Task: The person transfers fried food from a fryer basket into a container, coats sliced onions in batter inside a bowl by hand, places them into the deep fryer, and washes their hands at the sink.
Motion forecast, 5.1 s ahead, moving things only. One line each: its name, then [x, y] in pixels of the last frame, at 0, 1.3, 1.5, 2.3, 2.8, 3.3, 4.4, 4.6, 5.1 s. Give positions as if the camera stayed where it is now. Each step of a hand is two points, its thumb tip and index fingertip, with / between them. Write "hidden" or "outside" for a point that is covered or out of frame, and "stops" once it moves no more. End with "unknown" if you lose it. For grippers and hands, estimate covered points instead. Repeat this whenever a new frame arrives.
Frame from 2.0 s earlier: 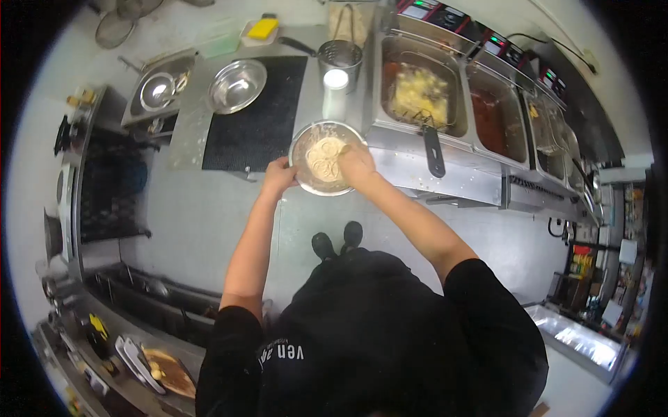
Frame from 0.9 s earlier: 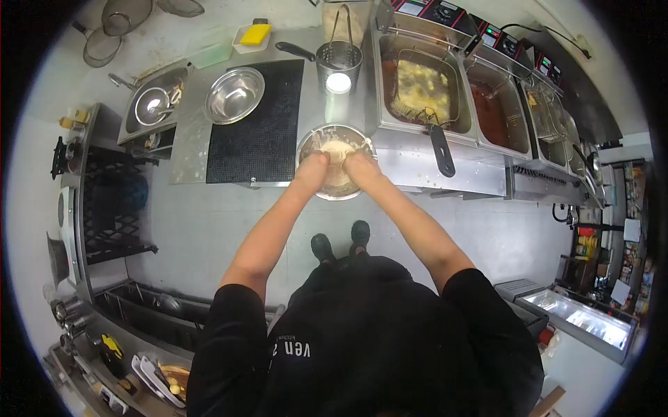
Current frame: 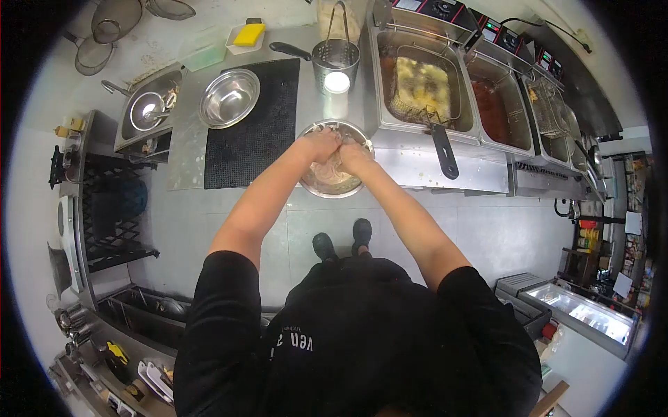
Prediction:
left hand: [322, 164]/[338, 140] [324, 165]/[332, 149] [326, 167]/[334, 153] [329, 167]/[334, 153] [328, 167]/[334, 152] [333, 157]/[336, 151] [335, 152]/[336, 152] [333, 149]/[333, 150] [328, 147]/[332, 147]
right hand: [341, 168]/[344, 149] [338, 170]/[338, 156] [336, 168]/[337, 157] [335, 163]/[336, 156] [336, 166]/[336, 151] [339, 149]/[340, 152] [338, 148]/[340, 153] [338, 152]/[337, 149] [339, 162]/[338, 150]

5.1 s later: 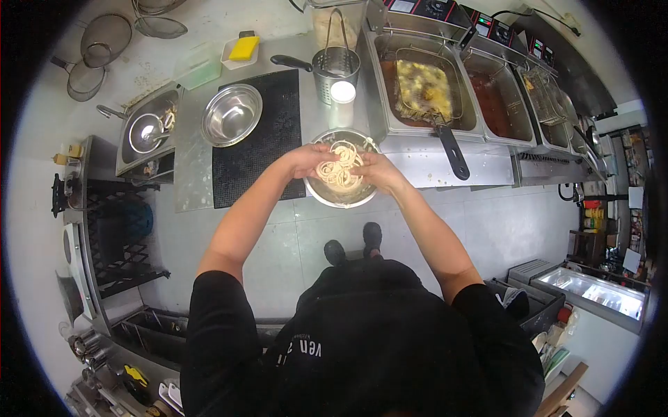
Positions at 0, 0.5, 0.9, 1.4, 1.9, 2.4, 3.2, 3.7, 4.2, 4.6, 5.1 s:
battered onion rings: [340, 167] [341, 168] [341, 167] [343, 172] [341, 167] [345, 166] [355, 170] [355, 168] [356, 168] [355, 171] [349, 172]
left hand: [339, 157]/[342, 157] [339, 158]/[340, 158] [338, 159]/[339, 160] [339, 162]/[340, 163] [331, 164]/[336, 158] [330, 160]/[326, 151] [337, 159]/[342, 162] [340, 157]/[341, 158] [337, 159]/[342, 160] [344, 166]/[342, 161] [340, 168]/[340, 167]
right hand: [351, 172]/[348, 159] [357, 173]/[352, 163] [356, 174]/[350, 161] [348, 165]/[345, 160] [343, 164]/[341, 156] [350, 162]/[345, 153] [363, 164]/[357, 153] [365, 162]/[359, 151] [364, 165]/[358, 152] [360, 158]/[353, 156] [354, 155]/[348, 159]

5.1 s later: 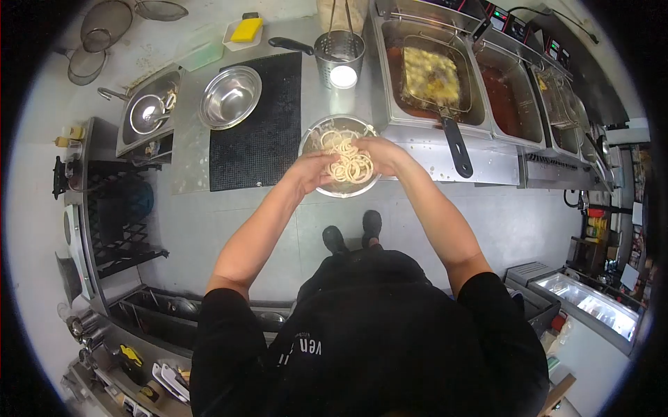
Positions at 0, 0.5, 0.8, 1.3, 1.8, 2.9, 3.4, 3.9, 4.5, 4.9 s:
battered onion rings: [348, 160] [343, 159] [342, 159] [344, 151] [425, 109] [500, 98] [500, 98] [500, 98] [500, 98] hidden
left hand: [338, 156]/[338, 154] [333, 163]/[334, 155] [338, 165]/[337, 158] [325, 152]/[331, 149] [417, 103]/[417, 102] [566, 46]/[552, 20] [411, 60]/[409, 63] [181, 167]/[189, 165] [121, 144]/[125, 145] [112, 137]/[115, 137]
right hand: [352, 143]/[347, 147] [353, 160]/[342, 150] [354, 160]/[345, 153] [356, 146]/[350, 144] [455, 112]/[442, 109] [600, 111]/[598, 99] [571, 101]/[556, 84] [270, 111]/[261, 119] [127, 102]/[124, 106] [108, 111]/[107, 113]

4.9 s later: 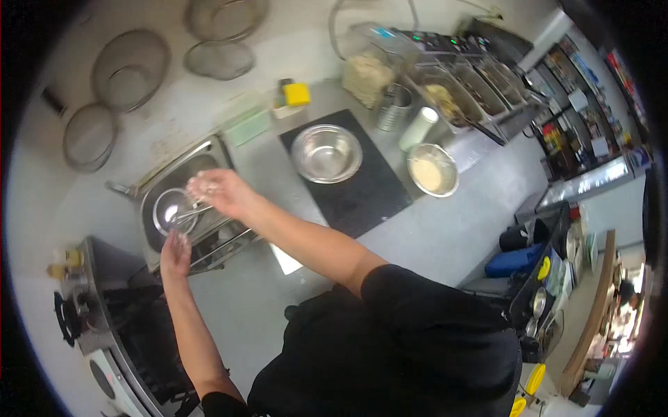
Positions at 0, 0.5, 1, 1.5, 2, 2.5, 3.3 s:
left hand: [172, 230]/[177, 230] [139, 215]/[146, 214] [137, 183]/[139, 186] [147, 185]/[148, 185] [153, 185]/[157, 185] [146, 196]/[149, 193] [149, 192]/[149, 185]
right hand: [206, 172]/[199, 176] [167, 189]/[164, 191] [144, 191]/[142, 192] [136, 183]/[134, 184] [151, 198]/[153, 199] [145, 205]/[152, 207] [201, 221]/[208, 220]

